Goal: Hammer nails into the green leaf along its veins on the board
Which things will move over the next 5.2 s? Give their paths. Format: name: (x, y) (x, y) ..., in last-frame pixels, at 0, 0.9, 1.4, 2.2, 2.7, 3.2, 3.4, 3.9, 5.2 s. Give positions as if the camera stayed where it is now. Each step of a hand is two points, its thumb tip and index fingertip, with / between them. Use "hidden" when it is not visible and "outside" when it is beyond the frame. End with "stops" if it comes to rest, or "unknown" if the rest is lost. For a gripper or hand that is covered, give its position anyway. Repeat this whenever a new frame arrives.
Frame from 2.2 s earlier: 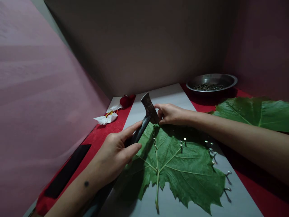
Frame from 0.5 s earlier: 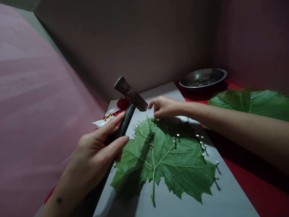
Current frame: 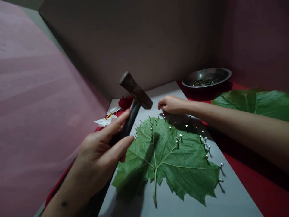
hammer with dark handle: (127, 127) (138, 132) (138, 132) (110, 131) (98, 152) (103, 151) (104, 151) (103, 152) (105, 154)
left hand: (135, 137)/(129, 113) (145, 138)/(142, 119) (145, 137)/(143, 119) (119, 135)/(114, 115) (105, 147)/(104, 136) (108, 149)/(108, 136) stops
right hand: (164, 109)/(158, 111) (164, 109)/(158, 109) (164, 110)/(158, 108) (165, 109)/(158, 108) (193, 76)/(189, 75) (201, 87)/(199, 89) (200, 87)/(199, 89) (198, 83)/(195, 82) (138, 124)/(139, 123)

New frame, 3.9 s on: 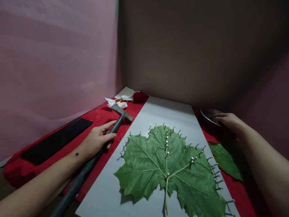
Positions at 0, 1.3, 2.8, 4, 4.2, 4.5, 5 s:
right hand: (215, 120)/(214, 118) (164, 127)/(166, 127) (163, 131)/(161, 131) (162, 128)/(162, 128) (161, 127)/(162, 128) (161, 128)/(162, 129) (161, 131)/(162, 132)

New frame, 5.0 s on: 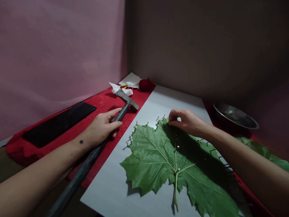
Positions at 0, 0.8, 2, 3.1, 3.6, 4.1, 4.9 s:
hammer with dark handle: (113, 124) (114, 124) (114, 124) (113, 121) (153, 127) (157, 124) (154, 124)
left hand: (125, 123)/(124, 109) (125, 123)/(124, 108) (125, 122)/(124, 108) (124, 121)/(122, 105) (159, 136)/(172, 114) (165, 132)/(172, 110) (163, 133)/(170, 109)

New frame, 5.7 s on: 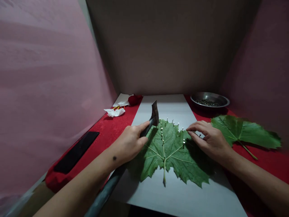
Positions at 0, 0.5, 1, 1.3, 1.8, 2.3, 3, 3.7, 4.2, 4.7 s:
hammer with dark handle: (142, 133) (144, 133) (145, 135) (137, 126) (138, 128) (133, 129) (114, 128) (118, 133) stops
left hand: (148, 136)/(151, 121) (150, 136)/(150, 120) (149, 136)/(149, 120) (145, 129)/(143, 112) (147, 132)/(145, 114) (142, 131)/(140, 115) (122, 125)/(120, 115) (124, 132)/(121, 122) (124, 132)/(122, 123) (123, 132)/(123, 123)
right hand: (190, 132)/(187, 133) (192, 129)/(190, 132) (192, 129)/(190, 131) (193, 129)/(190, 132) (193, 129)/(191, 132) (194, 127)/(192, 130) (206, 112)/(202, 113) (204, 103)/(204, 103) (209, 98)/(208, 96) (215, 106)/(211, 98)

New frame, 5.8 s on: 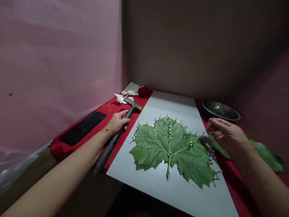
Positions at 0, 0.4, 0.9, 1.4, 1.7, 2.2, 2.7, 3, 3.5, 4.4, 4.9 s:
hammer with dark handle: (126, 119) (126, 120) (126, 121) (126, 121) (126, 121) (126, 121) (126, 121) (126, 121) (126, 121) (135, 123) (145, 124)
small silver nail: (209, 122) (172, 121) (160, 120) (160, 120) stops
left hand: (132, 116)/(133, 114) (132, 116)/(133, 115) (131, 121)/(133, 111) (131, 121)/(134, 112) (131, 121)/(133, 112) (131, 121)/(133, 111) (131, 121)/(132, 110) (131, 121)/(132, 110) (131, 121)/(132, 111) (141, 127)/(148, 115) (148, 129)/(157, 120)
right hand: (210, 121)/(211, 121) (172, 122)/(174, 119) (161, 121)/(161, 122) stops

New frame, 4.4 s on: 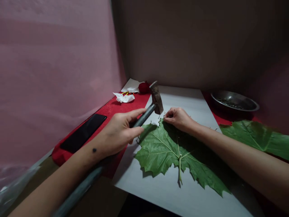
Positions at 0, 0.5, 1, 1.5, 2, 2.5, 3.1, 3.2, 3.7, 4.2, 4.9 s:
hammer with dark handle: (137, 124) (148, 124) (146, 121) (149, 123) (152, 126) (150, 122) (151, 126) (151, 125) (152, 127) (154, 125) (154, 124)
small silver nail: (163, 119) (165, 119) (166, 118) (165, 118) (166, 120) (166, 118) (166, 120) (166, 120) (167, 121) (167, 120) (172, 120)
left hand: (144, 130)/(151, 114) (152, 131)/(162, 119) (152, 127)/(161, 112) (154, 129)/(163, 113) (156, 131)/(163, 116) (157, 129)/(162, 112) (156, 132)/(160, 116) (156, 130)/(161, 114) (157, 133)/(162, 119) (159, 131)/(165, 115) (159, 130)/(163, 113)
right hand: (166, 120)/(164, 121) (165, 119)/(164, 121) (166, 120)/(164, 120) (165, 120)/(163, 120) (165, 120)/(163, 120) (165, 120)/(164, 120) (165, 120)/(164, 120) (165, 120)/(164, 120) (165, 120)/(165, 121) (168, 121)/(164, 121) (202, 117)/(195, 117)

